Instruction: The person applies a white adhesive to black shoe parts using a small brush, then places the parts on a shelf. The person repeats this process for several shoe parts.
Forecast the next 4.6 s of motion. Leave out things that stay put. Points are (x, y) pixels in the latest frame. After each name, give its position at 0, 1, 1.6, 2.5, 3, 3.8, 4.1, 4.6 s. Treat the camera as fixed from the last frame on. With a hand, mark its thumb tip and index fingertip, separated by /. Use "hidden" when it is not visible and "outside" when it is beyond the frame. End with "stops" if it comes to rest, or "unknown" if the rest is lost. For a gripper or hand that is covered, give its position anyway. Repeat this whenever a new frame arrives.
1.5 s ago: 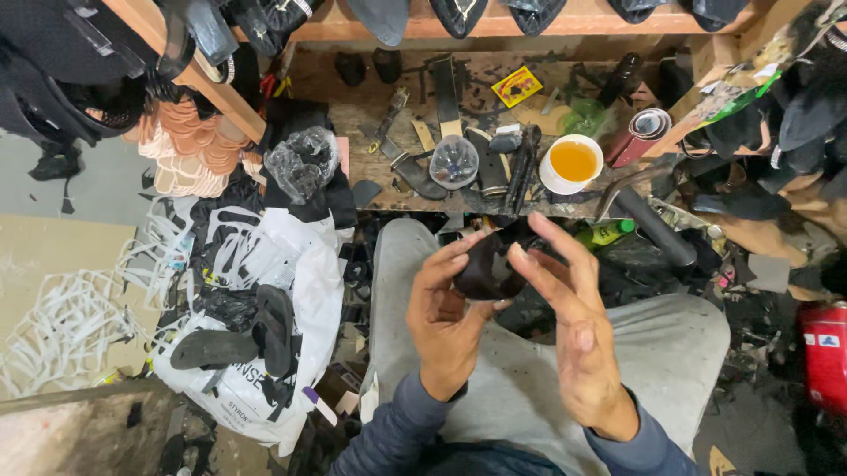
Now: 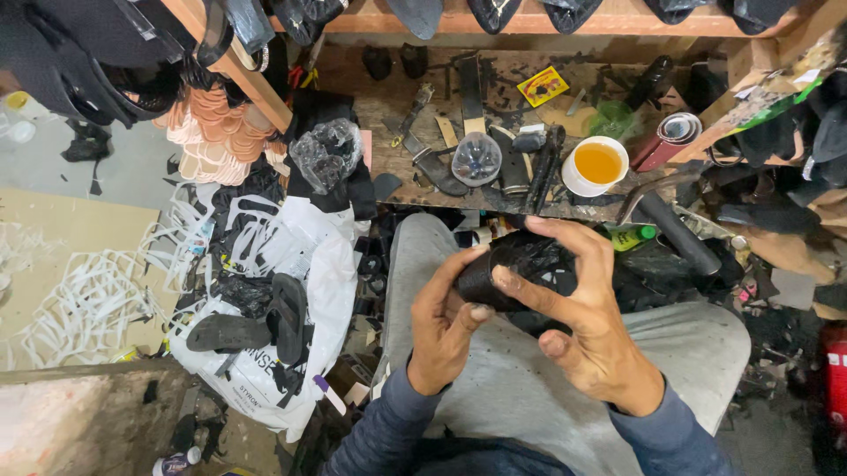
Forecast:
black shoe heel block: (490, 279) (490, 272) (484, 281) (466, 224) (338, 62) hidden hidden (343, 58)
left hand: (488, 305)/(482, 250) (451, 249)/(500, 252) (466, 244)/(496, 273) (443, 224)/(470, 213) (366, 60)/(344, 53) (389, 226)/(398, 218) (408, 275)/(398, 257) (397, 253)/(395, 250)
right hand: (542, 339)/(495, 275) (516, 327)/(492, 263) (520, 323)/(491, 272) (495, 258)/(475, 223) (609, 254)/(593, 221) (595, 220)/(608, 185) (563, 231)/(574, 192) (548, 246)/(556, 201)

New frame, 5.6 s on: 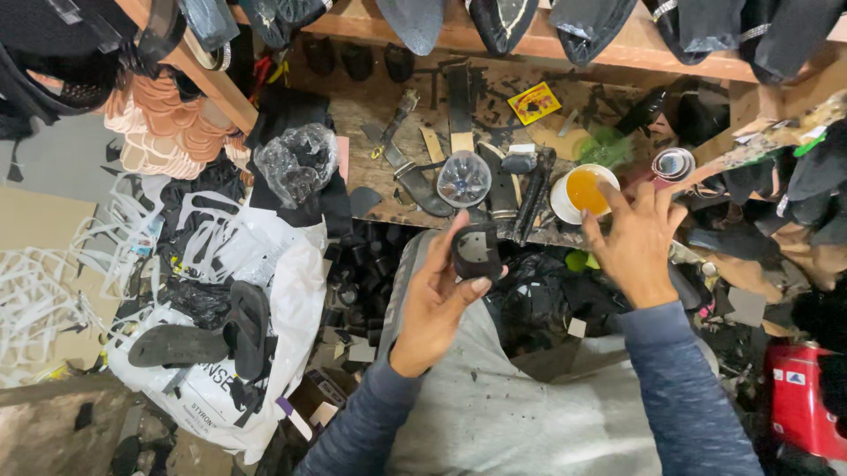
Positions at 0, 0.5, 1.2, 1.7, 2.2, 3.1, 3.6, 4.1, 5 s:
black shoe heel block: (476, 253) (515, 268) (503, 279) (506, 288) (495, 280) (482, 282) (479, 264) (356, 108) (375, 96)
left hand: (490, 281)/(467, 215) (529, 297)/(494, 265) (508, 304)/(486, 261) (490, 298)/(493, 245) (450, 254)/(502, 247) (454, 240)/(490, 262) (437, 232)/(478, 234) (361, 114)/(356, 102) (377, 228)/(384, 231)
right hand: (584, 211)/(602, 184) (580, 332)/(530, 250) (556, 345)/(517, 263) (555, 348)/(514, 267) (525, 342)/(505, 267) (562, 358)/(506, 310) (524, 317)/(498, 258) (594, 268)/(562, 220) (582, 243)/(573, 204)

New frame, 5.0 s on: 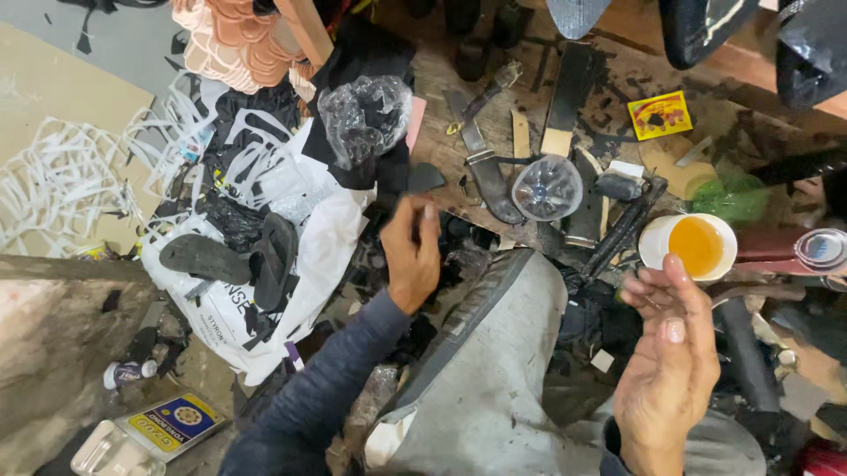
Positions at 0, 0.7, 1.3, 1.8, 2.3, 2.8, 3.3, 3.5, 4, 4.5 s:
black shoe heel block: hidden hidden (427, 305) (557, 323) (581, 350) (579, 353) (581, 361) (566, 361) (573, 354) (556, 332)
left hand: (428, 211)/(434, 215) (434, 221)/(425, 206) (437, 339)/(433, 291) (555, 359)/(552, 287) (585, 384)/(573, 357) (573, 385)/(575, 338) (548, 388)/(573, 317) (528, 365)/(580, 314) (533, 320)/(590, 315) (523, 295)/(574, 307)
right hand: (672, 319)/(672, 264) (589, 322)/(616, 276) (639, 262)/(670, 239) (676, 289)/(677, 278) outside/(652, 376) outside/(621, 377) outside/(595, 402) outside/(612, 364) outside/(589, 380) (613, 467)/(589, 388)

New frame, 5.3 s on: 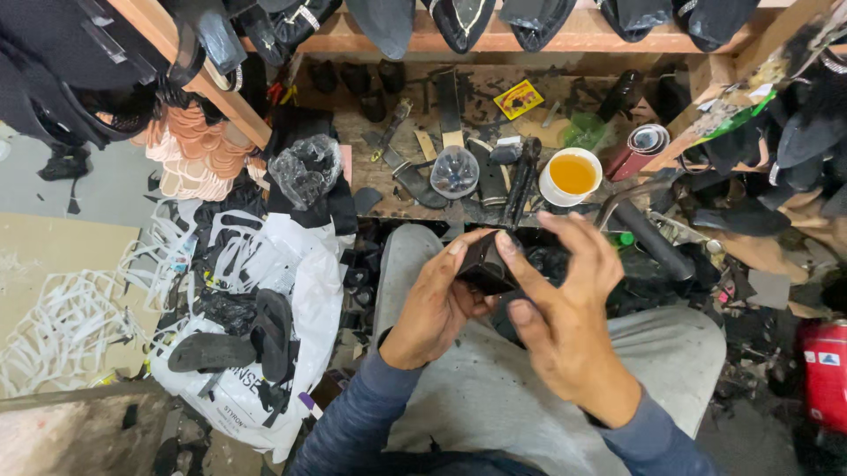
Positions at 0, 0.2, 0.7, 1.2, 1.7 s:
black shoe heel block: (487, 264) (490, 263) (492, 261) (433, 220) (331, 117)
left hand: (453, 244)/(491, 235) (458, 245)/(498, 231) (493, 294)/(480, 239) (432, 244)/(422, 214) (351, 115)/(306, 108)
right hand: (522, 312)/(502, 254) (511, 313)/(489, 255) (530, 306)/(518, 241) (554, 299)/(516, 260) (610, 270)/(588, 234)

